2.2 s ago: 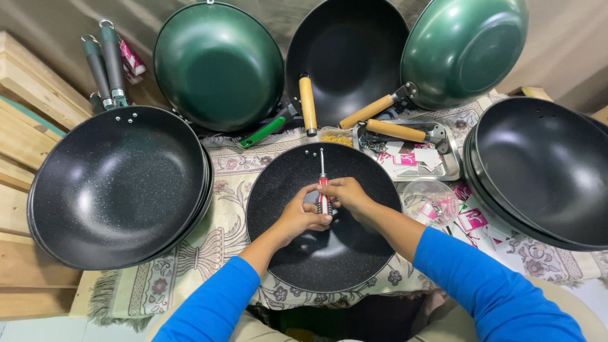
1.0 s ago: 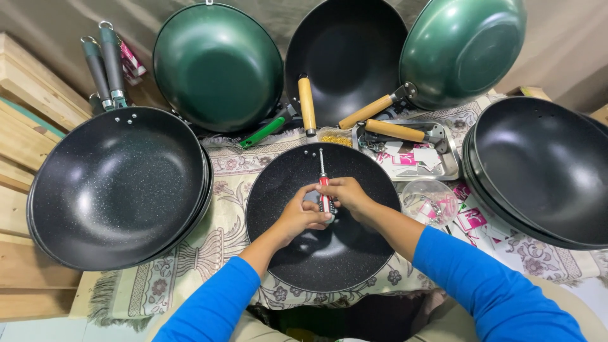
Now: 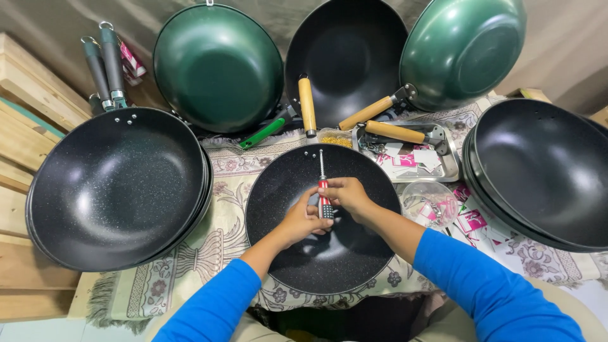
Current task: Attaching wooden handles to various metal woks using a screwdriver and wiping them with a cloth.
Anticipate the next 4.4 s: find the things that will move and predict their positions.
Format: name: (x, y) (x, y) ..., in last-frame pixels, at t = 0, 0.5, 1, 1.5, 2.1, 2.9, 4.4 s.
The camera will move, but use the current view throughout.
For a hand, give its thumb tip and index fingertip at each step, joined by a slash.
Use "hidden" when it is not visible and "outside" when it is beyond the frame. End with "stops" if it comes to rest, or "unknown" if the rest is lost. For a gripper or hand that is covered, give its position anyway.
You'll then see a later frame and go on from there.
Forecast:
red and white handled screwdriver: (323, 186) (324, 186) (325, 186) (324, 186) (333, 171) (381, 140) hidden
black speckled wok with wooden handle: (323, 219) (323, 219) (323, 219) (323, 219) (323, 219) (327, 217) (295, 227)
left hand: (332, 222)/(317, 188) (332, 221)/(317, 186) (332, 220)/(315, 186) (334, 221)/(315, 184) (342, 211)/(324, 157) (387, 176)/(377, 153) (372, 200)/(364, 167)
right hand: (318, 191)/(323, 185) (320, 190)/(324, 180) (319, 190)/(326, 178) (317, 193)/(324, 179) (324, 179)/(329, 159) (391, 157)/(385, 140) (387, 147)/(387, 149)

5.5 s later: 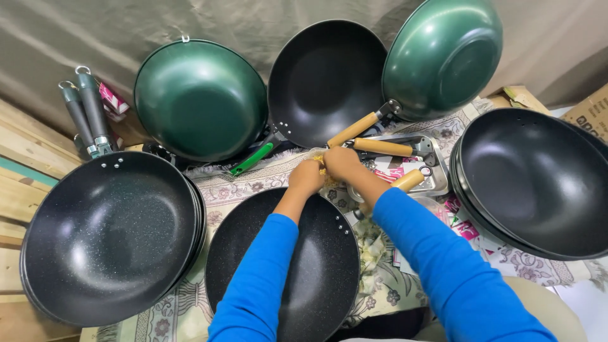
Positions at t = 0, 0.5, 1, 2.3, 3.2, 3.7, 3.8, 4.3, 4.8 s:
small gold safety pin: hidden (328, 156) (346, 177) (323, 160) (329, 157) (333, 155) (336, 156) (377, 160) (417, 155)
left hand: (323, 176)/(321, 169) (327, 163)/(328, 160) (334, 177)/(345, 180) (322, 170)/(321, 163) (324, 174)/(323, 169) (327, 157)/(331, 163) (327, 155)/(332, 162) (374, 158)/(372, 162) (418, 165)/(407, 164)
right hand: (330, 168)/(331, 167) (330, 155)/(330, 155) (350, 173)/(349, 177) (328, 167)/(327, 164) (330, 165)/(332, 167) (335, 156)/(336, 160) (340, 156)/(342, 163) (380, 168)/(379, 153) (418, 150)/(413, 149)

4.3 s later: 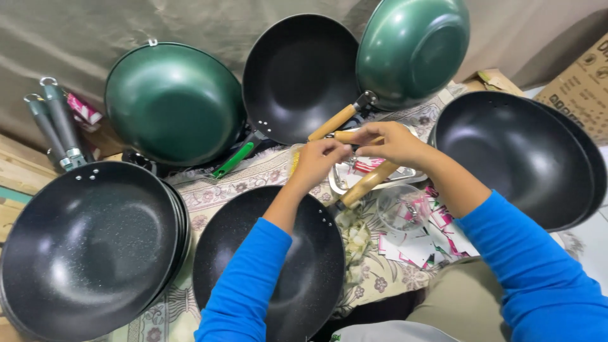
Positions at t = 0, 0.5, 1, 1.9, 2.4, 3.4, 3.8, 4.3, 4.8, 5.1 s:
black speckled wok with wooden handle: (272, 264) (272, 264) (269, 269) (259, 274) (254, 280) stops
pink and white paper tag: hidden hidden hidden hidden (386, 146) (356, 170) (337, 181) (333, 185) stops
small gold safety pin: (353, 150) (392, 142) hidden hidden hidden hidden hidden hidden hidden hidden
left hand: (350, 149)/(349, 153) (392, 151)/(383, 152) (377, 171)/(365, 161) (373, 188)/(361, 180) (347, 193)/(333, 192) (346, 190)/(340, 178) (324, 183)/(330, 183) (327, 181)/(325, 190) stops
right hand: (356, 157)/(354, 143) (393, 137)/(388, 136) (396, 152)/(400, 152) (387, 159)/(388, 165) (393, 142)/(395, 147) (361, 163)/(361, 165) (338, 176)/(338, 176) (342, 166)/(338, 162) (334, 183)/(333, 174) (335, 179)/(333, 172)

